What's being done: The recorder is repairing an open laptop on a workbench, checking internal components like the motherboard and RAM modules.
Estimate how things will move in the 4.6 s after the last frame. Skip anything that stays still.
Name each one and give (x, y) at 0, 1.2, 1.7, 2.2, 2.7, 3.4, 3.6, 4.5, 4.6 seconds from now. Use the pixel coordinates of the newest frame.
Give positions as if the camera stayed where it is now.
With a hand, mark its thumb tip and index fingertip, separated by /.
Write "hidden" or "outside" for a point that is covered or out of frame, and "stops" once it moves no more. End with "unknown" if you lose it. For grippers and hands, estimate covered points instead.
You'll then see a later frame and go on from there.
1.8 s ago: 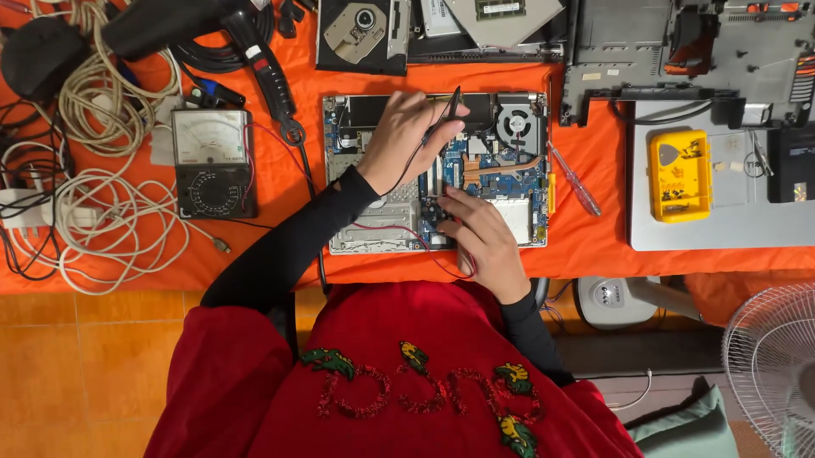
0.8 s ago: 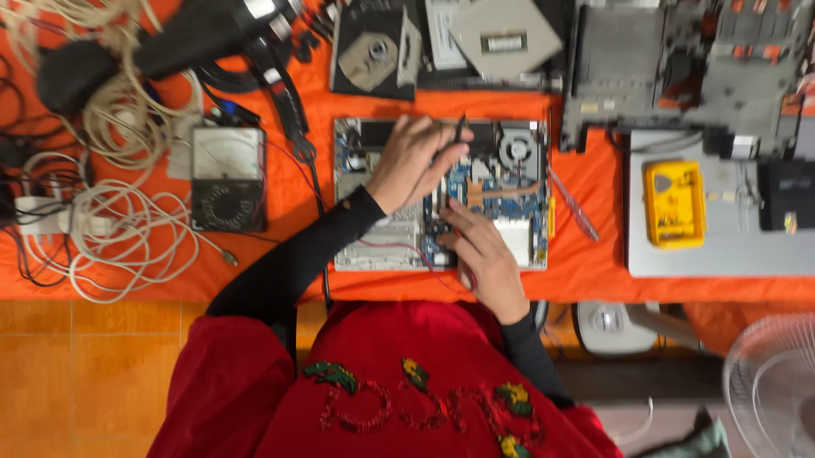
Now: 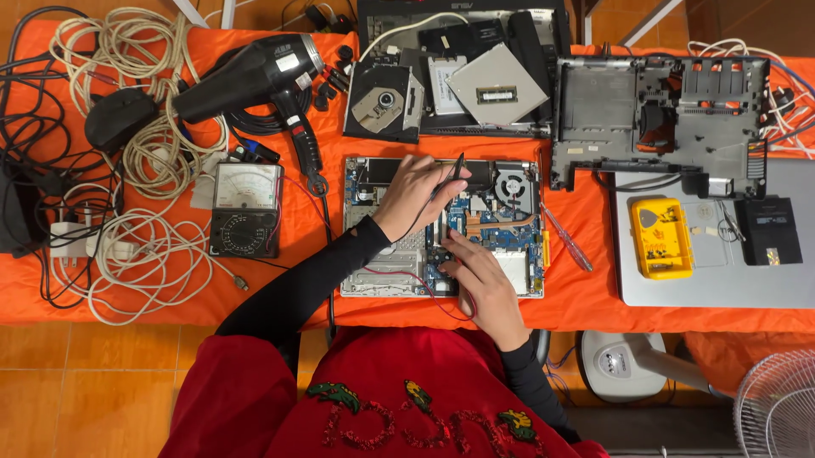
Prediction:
right hand: (463, 279)/(447, 269) (457, 279)/(450, 276) (460, 286)/(453, 287) (455, 291)/(450, 284) (458, 282)/(447, 276) (460, 284)/(445, 274) (460, 284)/(444, 274) (461, 286)/(447, 278) (461, 288)/(450, 282)

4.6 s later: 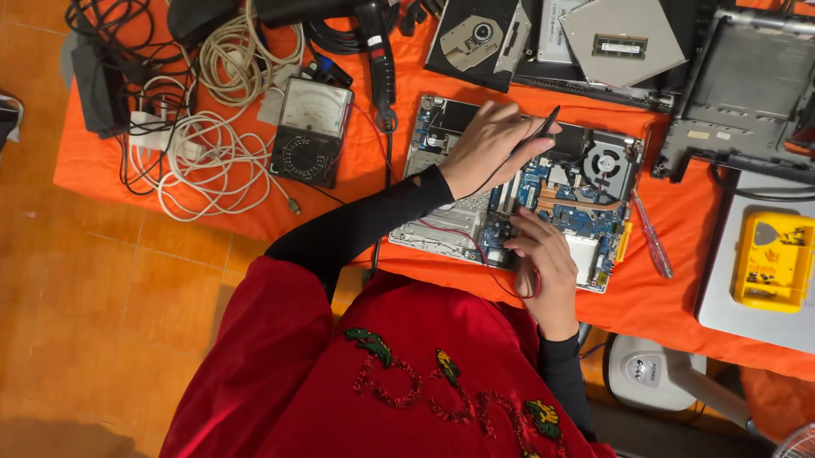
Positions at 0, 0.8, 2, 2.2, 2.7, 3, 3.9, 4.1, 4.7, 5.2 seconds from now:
black multimeter probe: (541, 129) (539, 123) (540, 132) (541, 131) (538, 125) (536, 132) (587, 223) (586, 219) (592, 209) (584, 207)
red multimeter probe: (535, 276) (540, 283) (530, 277) (528, 277) (538, 279) (537, 291) (595, 232) (604, 217) (604, 210) (596, 206)
left hand: (549, 147)/(554, 124) (546, 140)/(552, 118) (550, 152)/(556, 132) (546, 150)/(553, 129) (546, 142)/(550, 122) (549, 148)/(554, 133) (569, 454)/(543, 416) (686, 225)/(653, 235) (568, 274)/(584, 295) outside/(370, 430)
right hand: (522, 250)/(513, 242) (519, 251)/(518, 249) (526, 257)/(513, 238) (525, 253)/(509, 237) (521, 250)/(517, 245) (517, 261)/(516, 257) (573, 202)/(576, 190) (579, 182)/(583, 173) (572, 180)/(574, 171) (568, 182)/(572, 173)

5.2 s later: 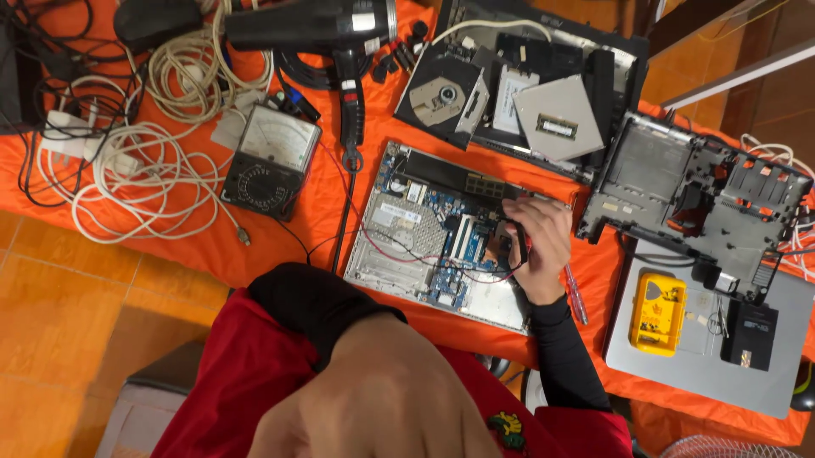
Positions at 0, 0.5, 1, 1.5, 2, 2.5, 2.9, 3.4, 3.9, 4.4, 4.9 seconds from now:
black multimeter probe: (520, 242) (519, 242) (518, 238) (516, 237) (514, 237) (412, 288) (409, 295) (51, 76) (98, 63) (152, 124) (152, 124)
red multimeter probe: (528, 242) (527, 241) (526, 241) (522, 238) (517, 235) (405, 287) (421, 281) (168, 71) (155, 95) (168, 110) (181, 124)
left hand: outside/(344, 442) outside/(350, 437) outside/(350, 444) (510, 306)/(506, 308) (435, 239)/(432, 219) (453, 294)/(469, 272) (438, 296)/(454, 281) (122, 66)/(110, 68) (153, 100)/(54, 25) (363, 140)/(365, 107) (474, 180)/(485, 158)
right hand: (507, 220)/(511, 212) (503, 220)/(510, 210) (502, 217)/(510, 206) (514, 210)/(521, 198) (523, 222)/(519, 207) (442, 287)/(448, 270) (434, 286)/(442, 271) (483, 265)/(489, 244) (581, 247)/(579, 235) (554, 194)/(558, 180) (506, 195)/(519, 170)

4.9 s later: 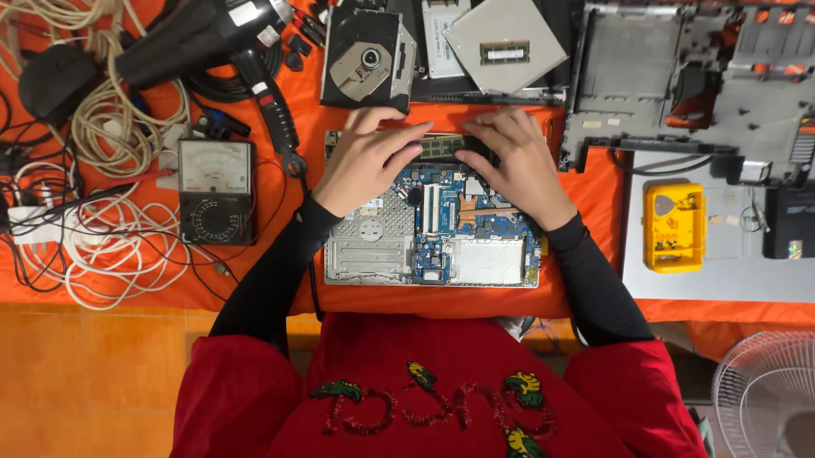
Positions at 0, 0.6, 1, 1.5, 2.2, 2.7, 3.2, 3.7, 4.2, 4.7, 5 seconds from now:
green RAM module: (441, 148) (446, 145) (445, 145) (445, 150) (440, 155) (433, 157) (431, 165) (426, 165) (426, 169) stops
left hand: (419, 153)/(424, 126) (419, 160)/(416, 128) (422, 159)/(419, 131) (418, 163)/(413, 139) (420, 176)/(411, 157) (410, 174)/(411, 164) (410, 189)/(419, 166) (409, 192)/(413, 180) (414, 203)/(416, 182) (411, 202)/(411, 180) (411, 204)/(409, 182)
right hand: (459, 159)/(467, 126) (464, 154)/(474, 138) (468, 154)/(478, 141) (469, 153)/(477, 143) (467, 161)/(463, 143) (458, 167)/(455, 135) (449, 177)/(452, 137) (425, 212)/(454, 144) (427, 206)/(446, 147) stops

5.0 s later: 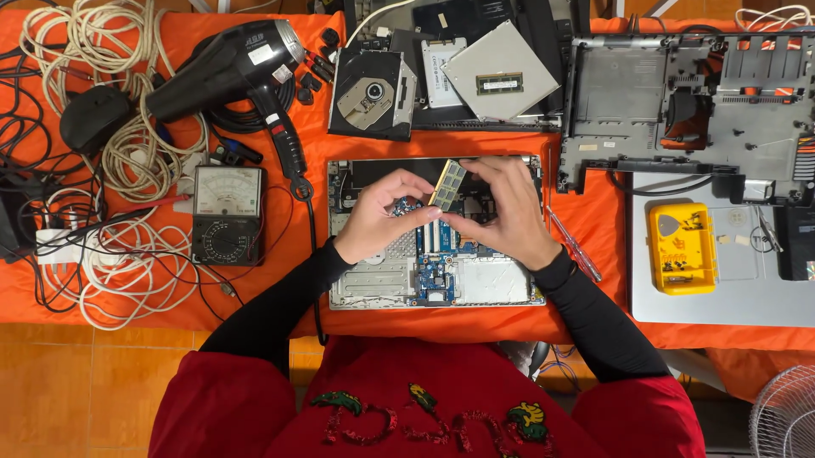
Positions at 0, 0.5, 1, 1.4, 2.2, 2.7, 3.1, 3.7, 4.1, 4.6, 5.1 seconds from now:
green RAM module: (447, 186) (446, 189) (443, 198) (445, 197) (442, 195) (444, 194) (467, 181) (447, 203) (446, 207) (469, 195) (469, 192)
left hand: (434, 217)/(432, 195) (438, 227)/(436, 178) (441, 235)/(444, 167) (438, 230)/(436, 162) (435, 224)/(427, 164) (438, 227)/(423, 160) (426, 207)/(419, 192) (435, 216)/(428, 205) (434, 209)/(438, 203) (436, 258)/(441, 186) (431, 257)/(440, 187)
right hand: (447, 218)/(469, 163) (448, 225)/(466, 167) (449, 231)/(459, 169) (450, 228)/(460, 171) (449, 226)/(458, 167) (451, 226)/(459, 167) (470, 214)/(486, 159) (452, 242)/(465, 181) (444, 239)/(459, 184) (472, 229)/(481, 172) (472, 223)/(484, 171)

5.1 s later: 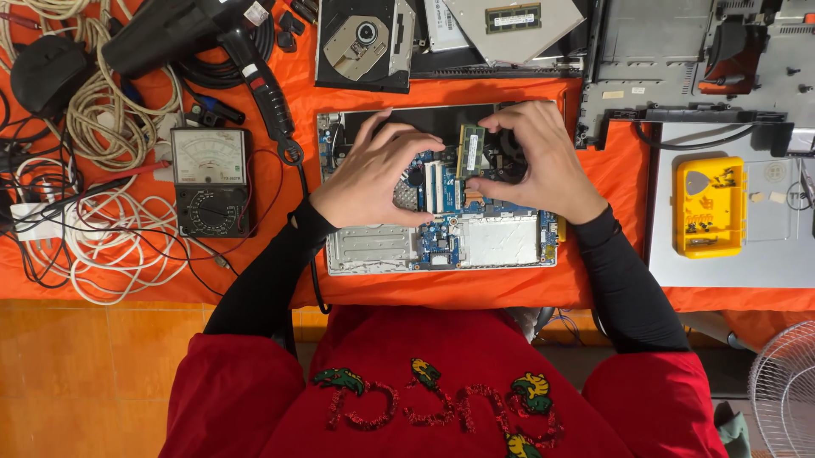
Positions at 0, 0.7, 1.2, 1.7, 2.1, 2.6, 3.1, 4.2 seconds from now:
green RAM module: (470, 151) (456, 174) (462, 175) (463, 178) (463, 176) (462, 172) (463, 171) (545, 5)
left hand: (429, 224)/(437, 146) (433, 215)/(435, 141) (441, 218)/(438, 141) (444, 217)/(440, 144) (444, 215)/(442, 144) (446, 211)/(442, 143) (447, 207)/(442, 143) (449, 203)/(442, 151)
right hand: (473, 186)/(488, 126) (467, 209)/(470, 151) (468, 207)/(474, 147) (468, 209)/(471, 151) (471, 205)/(472, 149) (467, 204)/(471, 147) (468, 205)/(472, 147) (537, 34)/outside

